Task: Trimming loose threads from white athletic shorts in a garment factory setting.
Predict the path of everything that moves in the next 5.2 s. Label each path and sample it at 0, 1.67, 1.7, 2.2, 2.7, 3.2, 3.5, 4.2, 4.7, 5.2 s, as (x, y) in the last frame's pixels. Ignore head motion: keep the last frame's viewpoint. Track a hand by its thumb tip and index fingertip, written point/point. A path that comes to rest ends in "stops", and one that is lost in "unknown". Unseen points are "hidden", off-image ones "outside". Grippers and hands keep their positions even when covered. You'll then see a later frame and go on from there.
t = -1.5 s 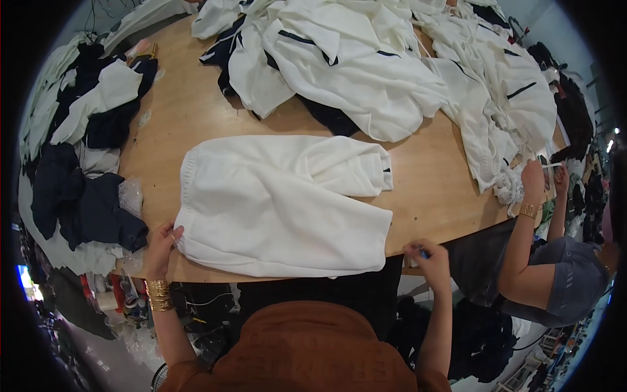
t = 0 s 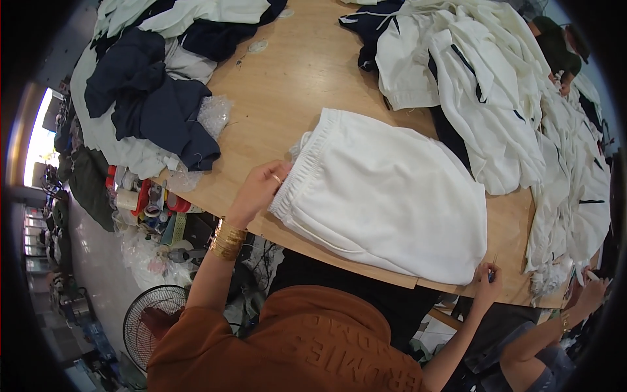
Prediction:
white athletic pants: (382, 196) (415, 235) (414, 240) (418, 235) (428, 243) (439, 245) (448, 237) (443, 243) stops
blue-handled thread snips: (491, 274) (512, 251) (506, 257) (466, 248) (451, 284) (460, 285) (468, 284) (451, 276) stops
left hand: (288, 166)/(295, 169) (396, 208)/(409, 198) (387, 215)/(399, 206) (430, 233)/(433, 220) (426, 242)/(423, 232) (451, 251)/(456, 234) (449, 270)/(452, 263) (447, 263)/(439, 258) stops
right hand: (486, 264)/(485, 266) (487, 242)/(496, 243) (484, 251)/(494, 253) (455, 244)/(466, 241) (441, 270)/(449, 263) (441, 273)/(446, 269) (454, 270)/(454, 270) (445, 283)/(459, 280) stops

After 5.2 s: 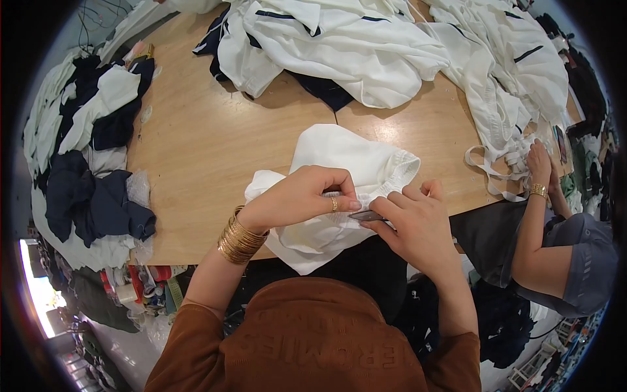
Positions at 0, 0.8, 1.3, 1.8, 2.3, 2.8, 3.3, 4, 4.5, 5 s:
white athletic pants: (338, 186) (319, 197) (290, 176) (267, 195) (295, 161) (300, 162) (292, 171) (284, 171) stops
blue-handled thread snips: (370, 216) (404, 169) (473, 134) (340, 157) (455, 133) (469, 138) (357, 195) (362, 195) (386, 184) (358, 206)
left hand: (356, 205)/(345, 205) (257, 182)/(277, 170) (171, 169)/(186, 159) (239, 179)/(262, 170) (193, 171)/(208, 160) (199, 172)/(218, 159) (273, 209)/(297, 196) (306, 207)/(314, 198) (292, 194)/(305, 192) (296, 206)/(312, 204)
right hand: (372, 222)/(387, 214) (380, 179)/(377, 171) (454, 133)/(449, 133) (309, 171)/(305, 154) (441, 128)/(442, 126) (457, 139)/(460, 149) (336, 210)/(324, 184) (330, 201)/(339, 192) (354, 187)/(356, 190) (328, 198)/(332, 200)

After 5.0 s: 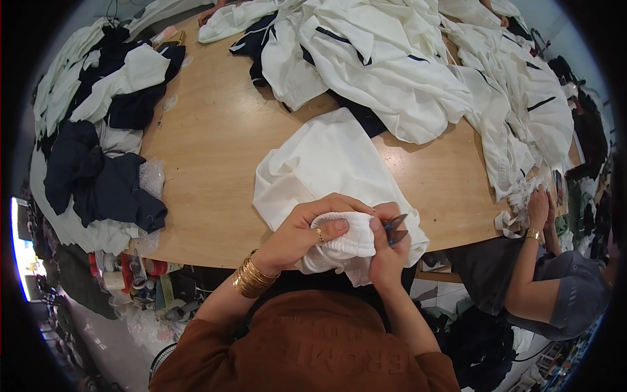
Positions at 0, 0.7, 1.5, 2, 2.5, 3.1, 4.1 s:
blue-handled thread snips: (394, 229) (387, 257) (392, 247) (414, 242) (399, 265) (414, 256) (395, 238)
left hand: (349, 223)/(359, 223) (354, 237)/(358, 231) (361, 232)/(361, 228) (357, 231)/(359, 231) (361, 230)/(363, 233) stops
right hand: (368, 220)/(370, 221) (385, 249)/(375, 224) (380, 229)/(380, 224) (392, 248)/(413, 218) (375, 241)/(382, 234) (380, 240)/(389, 230) (382, 247)/(399, 234)

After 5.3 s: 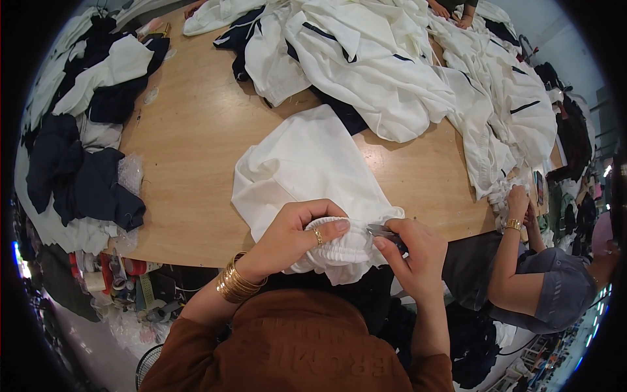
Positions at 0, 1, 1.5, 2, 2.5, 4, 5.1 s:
blue-handled thread snips: (388, 234) (384, 234) (378, 235) (390, 237) (383, 248) (390, 253) (379, 239)
right hand: (376, 240)/(389, 229) (371, 238)/(385, 232) (368, 241)/(384, 232) (378, 241)/(393, 234) (366, 255)/(382, 242) (377, 256)/(390, 247) (366, 226)/(372, 236)

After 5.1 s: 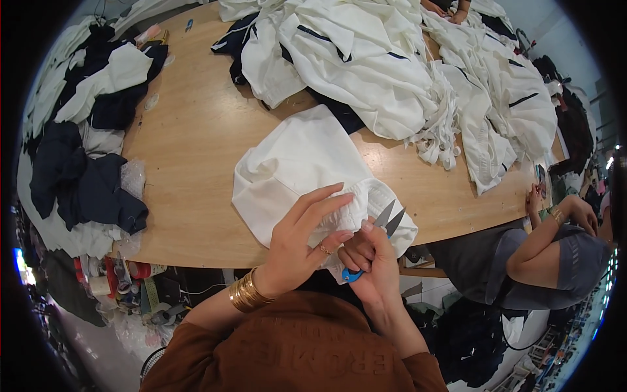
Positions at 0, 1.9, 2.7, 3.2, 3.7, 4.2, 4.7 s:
blue-handled thread snips: (377, 235) (377, 252) (379, 254) (374, 248) stops
left hand: (350, 233)/(347, 198) (328, 249)/(353, 234) (335, 257)/(350, 241) stops
right hand: (363, 222)/(369, 232) (371, 258)/(390, 247) (370, 260)/(387, 250) (366, 256)/(382, 246) (366, 255)/(383, 246) (369, 258)/(384, 247) (367, 251)/(390, 247)

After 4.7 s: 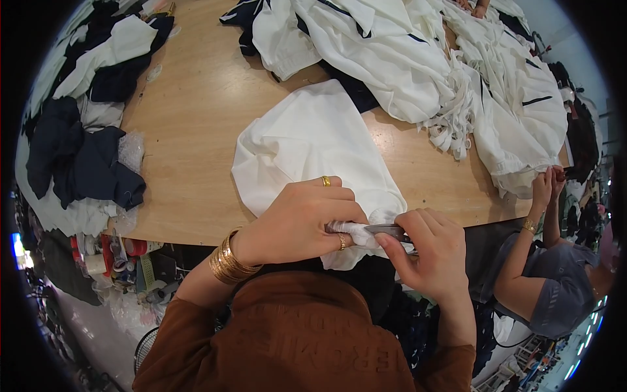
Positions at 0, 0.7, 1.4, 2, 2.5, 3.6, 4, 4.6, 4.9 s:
white athletic pants: (316, 162) (315, 161) (314, 165) (318, 174) (319, 170) (315, 166) (320, 164) (335, 173) (335, 161)
blue-handled thread snips: (389, 231) (383, 233) (413, 232) (421, 223) (416, 244) (388, 248) (403, 243) (445, 192) (492, 169)
left hand: (345, 238)/(361, 225) (349, 236)/(358, 222) (351, 235)/(362, 201) (284, 201)/(297, 199) (287, 207)/(313, 198) (359, 230)/(354, 221) (357, 232)/(355, 224) (318, 200)/(334, 173) (227, 137)/(251, 104)
right hand: (380, 236)/(403, 234) (380, 241)/(398, 231) (383, 237)/(380, 212) (394, 227)/(388, 202) (397, 231)/(396, 206) (378, 244)/(379, 227) (380, 234)/(387, 224) (416, 198)/(422, 199) (471, 163)/(471, 162)

